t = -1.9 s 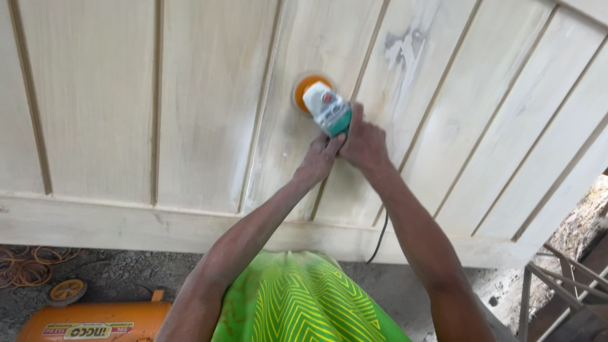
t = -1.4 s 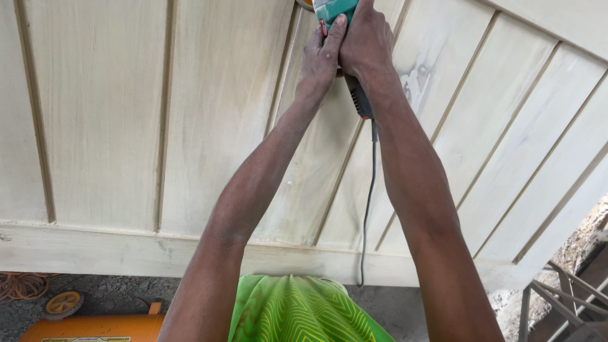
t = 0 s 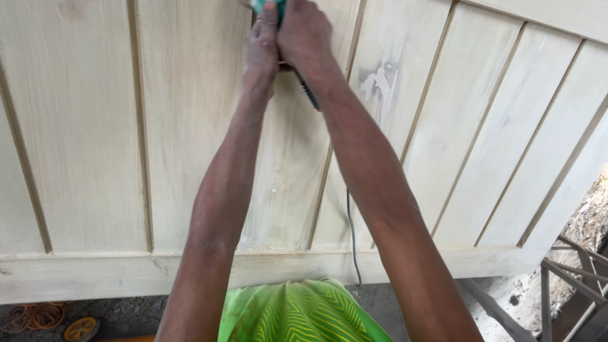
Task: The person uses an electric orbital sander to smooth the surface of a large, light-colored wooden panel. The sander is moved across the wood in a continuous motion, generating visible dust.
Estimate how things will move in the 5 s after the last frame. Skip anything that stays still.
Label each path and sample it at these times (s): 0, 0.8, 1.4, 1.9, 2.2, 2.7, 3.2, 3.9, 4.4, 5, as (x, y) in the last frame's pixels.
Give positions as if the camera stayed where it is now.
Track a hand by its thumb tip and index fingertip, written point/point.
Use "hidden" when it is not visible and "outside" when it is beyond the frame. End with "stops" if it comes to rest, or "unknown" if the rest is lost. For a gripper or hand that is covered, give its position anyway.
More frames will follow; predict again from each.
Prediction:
teal electric sander with orange disc: (275, 13) (329, 30) (392, 20) (321, 24) (383, 39) (302, 126) (262, 243) (244, 246) (219, 230) (263, 221)
left hand: (264, 10)/(281, 20) (336, 49)/(329, 18) (385, 24)/(371, 34) (330, 33)/(326, 22) (396, 45)/(393, 26) (296, 139)/(307, 132) (264, 255)/(276, 238) (243, 255)/(257, 250) (214, 241)/(233, 233) (261, 227)/(273, 226)
right hand: (273, 10)/(289, 10) (323, 37)/(358, 4) (381, 25)/(419, 11) (315, 34)/(339, 22) (379, 47)/(419, 27) (295, 134)/(317, 112) (260, 253)/(266, 230) (242, 257)/(248, 235) (218, 239)/(224, 218) (256, 229)/(268, 209)

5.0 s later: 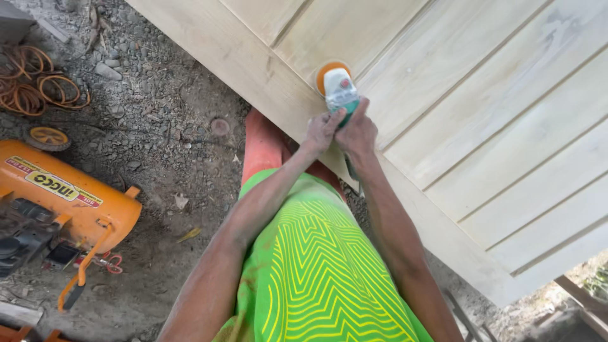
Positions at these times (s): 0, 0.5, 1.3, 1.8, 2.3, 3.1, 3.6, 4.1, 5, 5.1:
teal electric sander with orange disc: (345, 107) (333, 107) (356, 144) (353, 141) (381, 173) (482, 85) (576, 24) (599, 31) outside outside
left hand: (343, 110)/(341, 122) (332, 115)/(332, 126) (355, 153)/(350, 160) (355, 152)/(347, 162) (382, 185)/(366, 181) (487, 94)/(463, 100) (601, 3)/(551, 26) outside/(575, 44) outside outside
right hand: (337, 109)/(361, 97) (329, 118)/(351, 103) (349, 152)/(373, 137) (349, 153)/(372, 133) (368, 179)/(396, 168) (473, 89)/(508, 77) (585, 7)/(585, 20) (607, 25)/outside outside outside

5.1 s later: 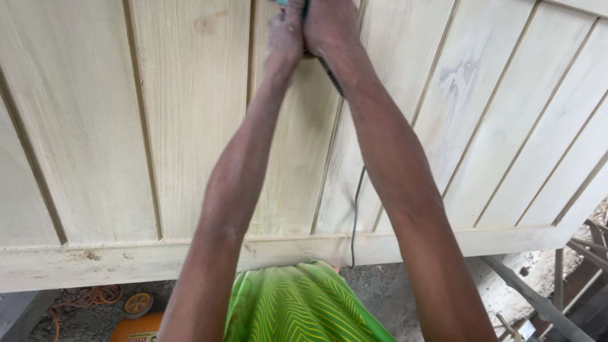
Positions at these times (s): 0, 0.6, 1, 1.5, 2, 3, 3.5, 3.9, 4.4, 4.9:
teal electric sander with orange disc: (304, 10) (352, 76) (325, 45) (293, 29) (356, 37) (367, 86) (351, 138) (328, 244) (295, 257) (302, 242)
left hand: outside/(307, 17) (352, 86)/(347, 98) (323, 41)/(323, 55) (289, 29)/(314, 38) (362, 28)/(359, 49) (368, 95)/(362, 95) (351, 147)/(349, 140) (330, 259)/(326, 242) (297, 274)/(300, 260) (304, 255)/(304, 241)
right hand: outside/(313, 4) (348, 86)/(380, 58) (322, 51)/(351, 22) (305, 33)/(316, 30) (362, 34)/(376, 34) (364, 99)/(396, 68) unknown

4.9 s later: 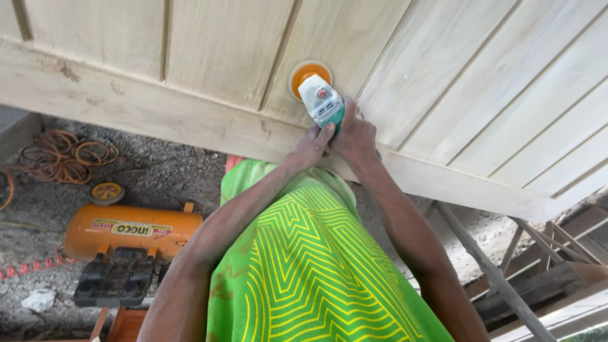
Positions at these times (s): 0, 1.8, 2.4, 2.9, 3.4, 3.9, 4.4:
teal electric sander with orange disc: (329, 114) outside (417, 13) outside outside (347, 109) (344, 110)
left hand: (331, 125)/(324, 124) outside (423, 22)/(416, 30) outside outside (351, 120)/(347, 112) (343, 122)/(341, 117)
right hand: (327, 125)/(347, 97) outside (416, 25)/outside outside unknown

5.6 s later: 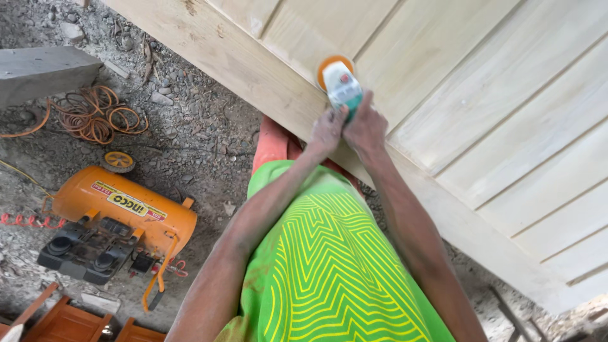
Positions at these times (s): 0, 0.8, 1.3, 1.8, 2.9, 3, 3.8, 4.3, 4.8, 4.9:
teal electric sander with orange disc: (348, 99) (333, 110) (404, 103) (512, 35) outside outside (578, 5) (561, 7) (586, 6) (582, 10)
left hand: (345, 106)/(342, 118) (332, 120)/(333, 125) (405, 111)/(401, 107) (522, 33)/(491, 43) outside/(573, 12) outside outside/(554, 13) (580, 2)/(541, 18) outside/(566, 17) outside/(559, 14)
right hand: (343, 105)/(364, 93) (331, 126)/(354, 103) (403, 110)/(426, 96) (506, 37)/(539, 27) outside outside (572, 10)/outside (549, 20)/(588, 5) (572, 17)/outside (565, 17)/(600, 9)

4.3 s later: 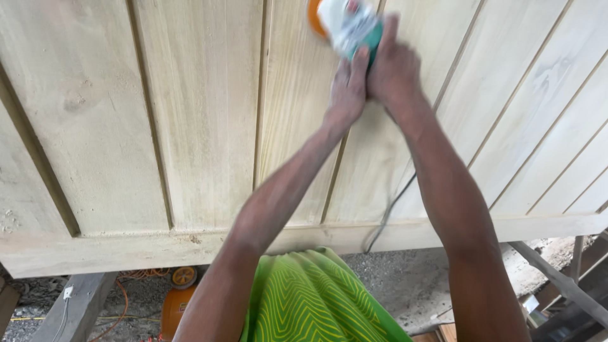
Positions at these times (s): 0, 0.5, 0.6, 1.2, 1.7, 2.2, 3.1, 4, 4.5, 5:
teal electric sander with orange disc: (363, 42) (389, 21) (388, 26) (308, 182) (342, 37) (359, 70) (314, 169) (304, 198) (352, 99) (420, 6)
left hand: (362, 50)/(358, 51) (389, 23)/(383, 31) (382, 19)/(376, 31) (309, 189)/(309, 185) (338, 50)/(340, 45) (344, 53)/(342, 48) (311, 186)/(312, 173) (305, 209)/(306, 197) (356, 113)/(350, 96) outside
right hand: (364, 53)/(389, 22) (387, 31)/(414, 7) (380, 36)/(405, 15) (314, 189)/(317, 159) (344, 59)/(364, 19) unknown

